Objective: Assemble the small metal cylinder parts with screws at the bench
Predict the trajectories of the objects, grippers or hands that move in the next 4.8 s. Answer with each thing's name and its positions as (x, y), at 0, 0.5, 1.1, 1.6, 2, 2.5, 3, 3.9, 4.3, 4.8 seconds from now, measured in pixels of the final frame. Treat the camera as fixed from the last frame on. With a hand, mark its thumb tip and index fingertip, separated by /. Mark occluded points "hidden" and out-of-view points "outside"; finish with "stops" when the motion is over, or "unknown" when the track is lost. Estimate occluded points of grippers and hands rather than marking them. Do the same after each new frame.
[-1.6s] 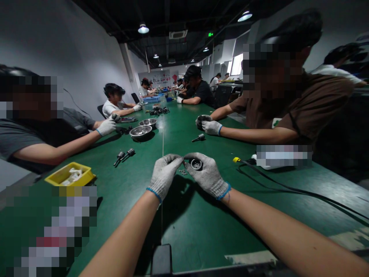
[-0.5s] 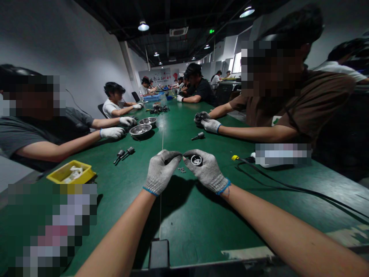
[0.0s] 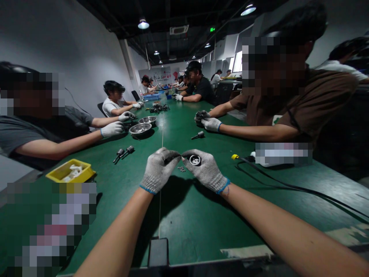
dark metal cylinder part with shaft: (195, 160) (195, 160) (194, 165) (193, 166) (192, 163) (198, 152) (193, 155) (189, 156) (190, 160) (191, 162)
small silver screw: (181, 156) (190, 160) hidden hidden hidden hidden hidden hidden hidden hidden
left hand: (179, 158)/(180, 157) (186, 159)/(189, 159) (190, 166)/(194, 166) (190, 167)/(195, 168) (171, 151)/(173, 152) (176, 169)/(180, 168) (175, 170)/(178, 169) (180, 157)/(183, 156) (184, 159)/(186, 159) (186, 161)/(187, 161)
right hand: (182, 160)/(181, 158) (183, 164)/(182, 160) (181, 170)/(179, 167) (183, 170)/(179, 168) (180, 165)/(180, 162) (188, 155)/(189, 151) (185, 160)/(188, 161) (183, 164)/(181, 155) (185, 169)/(178, 161) (188, 171)/(179, 164)

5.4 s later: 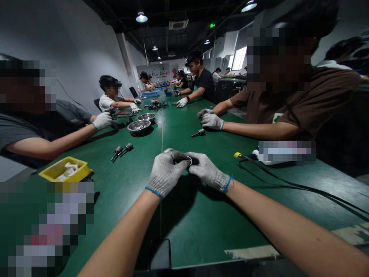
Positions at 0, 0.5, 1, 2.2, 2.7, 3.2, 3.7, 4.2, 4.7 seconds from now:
dark metal cylinder part with shaft: (192, 161) (190, 162) (189, 163) (192, 151) (191, 153) (193, 150) (191, 155) (193, 160) (191, 166)
small silver screw: hidden hidden hidden hidden hidden (184, 169) (184, 156) (190, 160) hidden
left hand: (187, 161)/(188, 160) (189, 161)/(182, 162) (189, 161)/(182, 163) (179, 166)/(181, 167) (179, 166)/(180, 166) (181, 169)/(183, 169) (180, 157)/(183, 156) (188, 161)/(191, 160) (189, 167)/(192, 168)
right hand: (190, 171)/(179, 164) (189, 171)/(178, 164) (188, 172)/(178, 164) (186, 155)/(186, 148) (187, 158)/(186, 155) (188, 154)/(188, 151) (187, 162)/(187, 158) (193, 170)/(191, 166) (189, 173)/(177, 173)

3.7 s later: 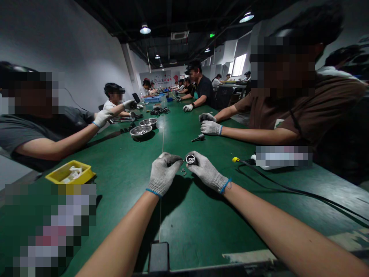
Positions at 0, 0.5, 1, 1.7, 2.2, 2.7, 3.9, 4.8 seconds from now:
dark metal cylinder part with shaft: (191, 159) (192, 164) (190, 170) (190, 169) (190, 168) (188, 168) (141, 145) (126, 152)
left hand: (180, 161)/(182, 161) (188, 165)/(190, 164) (188, 171)/(191, 172) (188, 172)/(191, 172) (188, 171)/(189, 171) (189, 168)/(183, 168) (146, 142)/(141, 141) (131, 151)/(123, 150)
right hand: (187, 166)/(187, 162) (192, 174)/(190, 170) (188, 177)/(177, 177) (188, 178)/(179, 177) (187, 177)/(182, 176) (189, 177)/(187, 173) (199, 152)/(195, 148) (196, 153)/(192, 153)

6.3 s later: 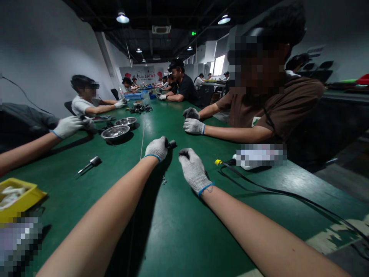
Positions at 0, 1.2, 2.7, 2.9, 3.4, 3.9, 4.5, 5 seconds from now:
dark metal cylinder part with shaft: (171, 145) (162, 165) (173, 164) (176, 162) (173, 162) (171, 162) (173, 160) (171, 163)
left hand: (165, 148)/(166, 144) (165, 163)/(168, 162) (160, 173)/(165, 171) (159, 176)/(163, 175) stops
right hand: (180, 156)/(178, 154) (167, 159)/(168, 158) (175, 148)/(174, 154) (179, 142)/(176, 155) (168, 158)/(170, 154) (166, 162)/(169, 155) (167, 162)/(170, 154) (165, 165)/(167, 159)

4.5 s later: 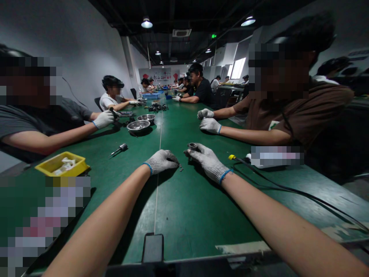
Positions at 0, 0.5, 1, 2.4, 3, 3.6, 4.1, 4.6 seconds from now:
dark metal cylinder part with shaft: (194, 148) (192, 151) (191, 153) (191, 151) (188, 153) (191, 156) stops
left hand: (177, 166)/(179, 165) (178, 165)/(178, 165) (178, 165)/(179, 165) (177, 154)/(176, 154) (179, 152)/(178, 151) (187, 155)/(190, 154) (187, 155)/(189, 156) (187, 156)/(188, 157)
right hand: (186, 152)/(188, 147) (184, 155)/(185, 151) (184, 157)/(185, 155) (184, 155)/(184, 152) (183, 158)/(182, 153) (188, 162)/(179, 155) stops

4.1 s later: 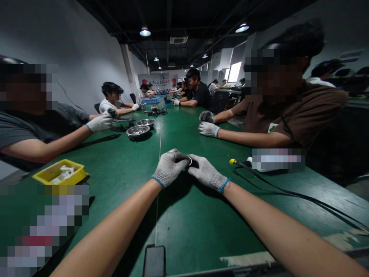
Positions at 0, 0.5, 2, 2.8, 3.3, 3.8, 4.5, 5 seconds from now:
left hand: (187, 160)/(189, 161) (187, 161)/(188, 162) (177, 169)/(182, 170) (178, 166)/(180, 167) (180, 158)/(181, 158) (184, 158)/(185, 158) stops
right hand: (189, 169)/(178, 161) (187, 169)/(177, 160) (187, 165)/(186, 164) (185, 166)/(183, 162) (185, 163)/(184, 158) (186, 156)/(188, 164) (184, 160)/(187, 165) (185, 161)/(187, 165)

